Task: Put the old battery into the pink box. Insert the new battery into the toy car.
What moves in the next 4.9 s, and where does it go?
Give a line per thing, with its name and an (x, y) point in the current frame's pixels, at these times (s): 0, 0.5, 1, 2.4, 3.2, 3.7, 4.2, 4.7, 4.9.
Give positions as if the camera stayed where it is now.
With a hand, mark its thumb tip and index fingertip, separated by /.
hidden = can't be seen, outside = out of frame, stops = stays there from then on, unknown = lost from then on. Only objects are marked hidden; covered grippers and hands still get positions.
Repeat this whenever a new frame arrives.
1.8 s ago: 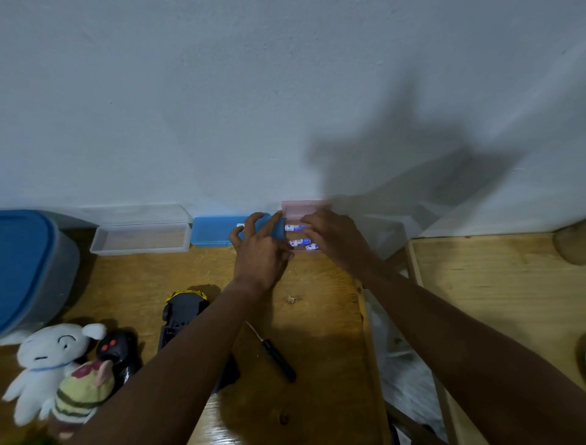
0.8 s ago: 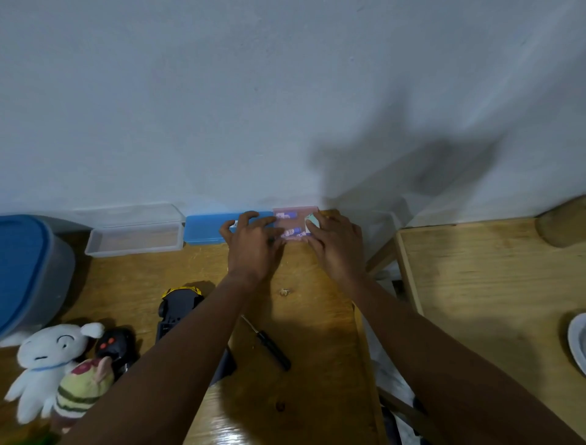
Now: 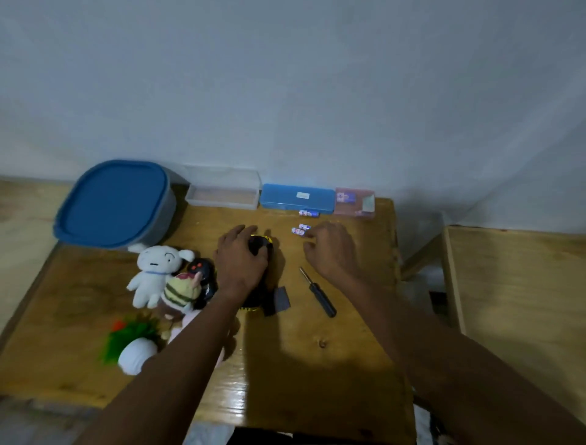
black and yellow toy car: (256, 272) (253, 271) (228, 269) (216, 244) (219, 242) (241, 260) (236, 258) (229, 251) (228, 247)
blue and white battery: (299, 231) (293, 231) (287, 244) (218, 256) (226, 254) (249, 266) (242, 265) (235, 259) (233, 255)
blue and white battery: (305, 227) (305, 227) (305, 227) (305, 227) (305, 227) (303, 228) (286, 219) (234, 248) (230, 248)
left hand: (264, 248)/(254, 229) (240, 272)/(245, 270) (220, 270)/(233, 267) (213, 241)/(234, 229) (226, 252)/(226, 232) (246, 268)/(243, 247) (241, 273)/(237, 245) (234, 266)/(233, 237) (234, 261)/(234, 232)
right hand: (307, 242)/(307, 233) (292, 233)/(294, 228) (285, 245)/(287, 244) (229, 247)/(234, 236) (238, 258)/(236, 241) (301, 232)/(303, 223) (283, 222)/(281, 217) (238, 245)/(239, 240) (232, 247)/(228, 238)

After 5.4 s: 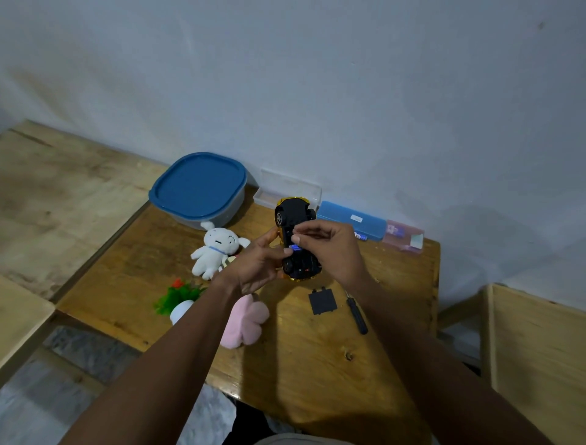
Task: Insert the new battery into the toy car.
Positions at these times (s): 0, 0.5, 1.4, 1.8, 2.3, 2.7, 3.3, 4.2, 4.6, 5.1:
black and yellow toy car: (298, 238) (301, 238) (303, 242) (308, 242) (307, 244) (303, 244) (300, 241) (301, 235) (298, 236) (295, 242)
blue and white battery: (297, 248) (300, 248) (304, 249) (310, 250) (308, 252) (304, 251) (301, 249) (303, 244) (297, 245) (296, 251)
blue and white battery: (296, 239) (297, 243) (304, 241) (309, 239) (308, 241) (303, 241) (300, 242) (302, 236) (298, 237) (296, 244)
blue and white battery: (359, 236) (359, 236) (359, 236) (354, 230) (351, 230) (341, 241) (306, 231) (302, 228) (298, 230) (296, 236)
left hand: (293, 255)/(298, 228) (296, 257)/(302, 228) (301, 255)/(303, 231) (306, 246)/(308, 233) (305, 248)/(307, 235) (298, 247)/(303, 234) (294, 245)/(303, 232) (296, 239)/(305, 223) (293, 239)/(304, 225) (289, 241)/(299, 233)
right hand: (295, 238)/(296, 227) (293, 240)/(298, 231) (330, 229)/(331, 232) (351, 236)/(355, 235) (350, 244)/(355, 236) (339, 249)/(338, 228) (313, 232)/(315, 221) (312, 230)/(318, 219) (309, 235)/(312, 227) (312, 248)/(321, 221)

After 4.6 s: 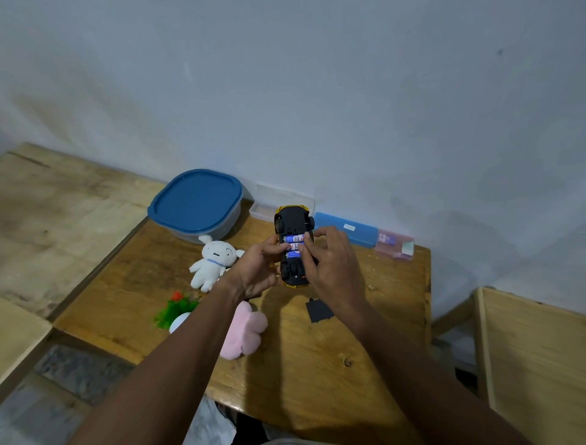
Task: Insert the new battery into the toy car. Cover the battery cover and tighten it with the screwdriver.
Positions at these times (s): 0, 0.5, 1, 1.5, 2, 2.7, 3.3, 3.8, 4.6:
black and yellow toy car: (294, 245) (292, 251) (292, 277) (285, 278) (294, 274) (293, 274) (300, 272) (306, 289) (306, 312)
blue and white battery: (294, 254) (293, 260) (292, 284) (286, 285) hidden hidden hidden hidden hidden
blue and white battery: (295, 246) (293, 252) (293, 277) (286, 278) hidden hidden hidden hidden hidden
blue and white battery: (294, 239) (293, 245) (293, 270) (285, 271) hidden hidden hidden hidden hidden
black battery cover: (319, 310) (319, 310) (320, 308) (318, 300) (295, 274) (293, 274) (300, 273) (306, 289) (306, 312)
left hand: (290, 248)/(300, 234) (286, 250)/(295, 243) (288, 278)/(292, 269) (280, 280)/(285, 270) (283, 267)/(296, 266) (281, 264)/(295, 264) (297, 261)/(303, 262) (302, 277)/(310, 280) (303, 299)/(311, 304)
right hand: (305, 244)/(308, 236) (308, 257)/(316, 231) (323, 314)/(319, 288) (321, 302)/(319, 298) (304, 265)/(296, 264) (300, 265)/(292, 265) (307, 264)/(329, 240) (335, 271)/(341, 264) (340, 316)/(341, 312)

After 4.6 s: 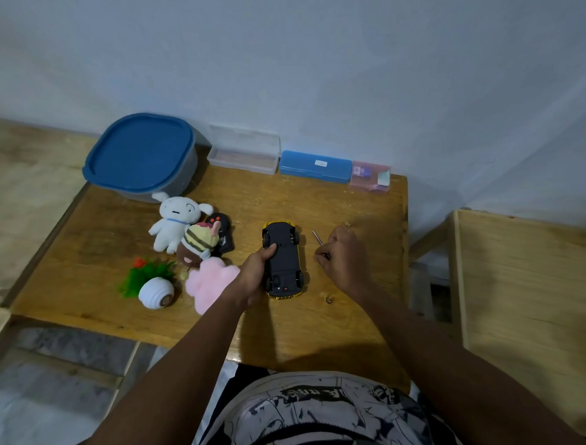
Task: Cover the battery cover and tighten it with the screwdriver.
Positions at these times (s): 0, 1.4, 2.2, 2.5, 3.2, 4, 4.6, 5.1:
black-handled screwdriver: (320, 242) hidden hidden hidden hidden (325, 252) (306, 210) (291, 220)
right hand: (317, 258)/(318, 254) (289, 243)/(290, 242) (287, 246)/(287, 240) (288, 244)/(289, 229) (284, 241)/(292, 220) (321, 255)/(322, 240) (304, 212)/(309, 197) (285, 215)/(288, 210)

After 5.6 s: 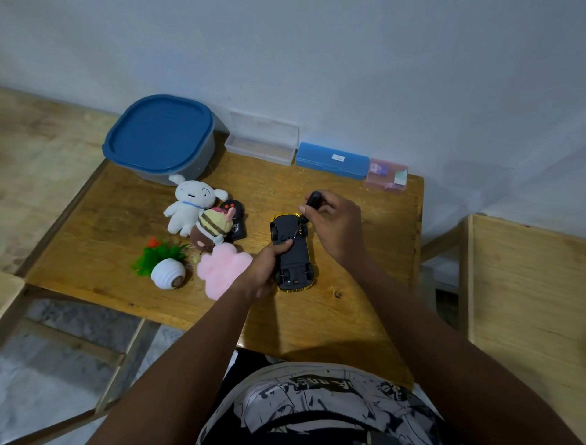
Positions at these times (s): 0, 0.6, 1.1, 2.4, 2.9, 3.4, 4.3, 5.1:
black-handled screwdriver: (309, 211) (310, 211) (309, 211) (311, 213) (305, 217) (305, 218) (299, 225) (300, 219)
right hand: (303, 206)/(306, 200) (303, 205)/(308, 200) (303, 207)/(307, 202) (302, 211)/(308, 196) (292, 217)/(296, 205) (290, 219)/(305, 212) (293, 219)/(306, 213) (306, 222)/(295, 218)

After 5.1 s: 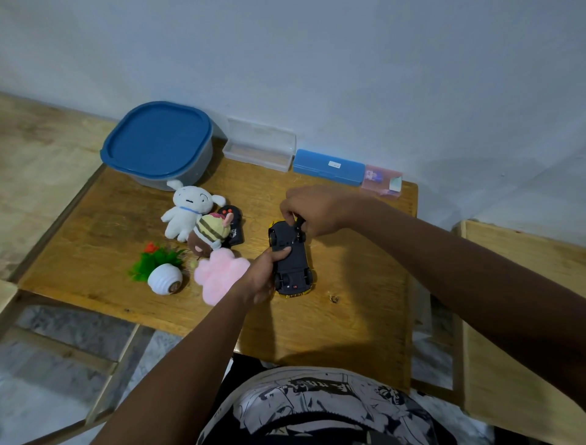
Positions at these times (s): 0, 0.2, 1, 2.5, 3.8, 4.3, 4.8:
black-handled screwdriver: (299, 224) (297, 231) (297, 225) (298, 231) stops
right hand: (305, 227)/(294, 223) (288, 219)/(306, 215) (300, 227)/(289, 222) (300, 233)/(301, 225) (301, 233)/(299, 225) (289, 224)/(305, 216) (303, 221)/(302, 216)

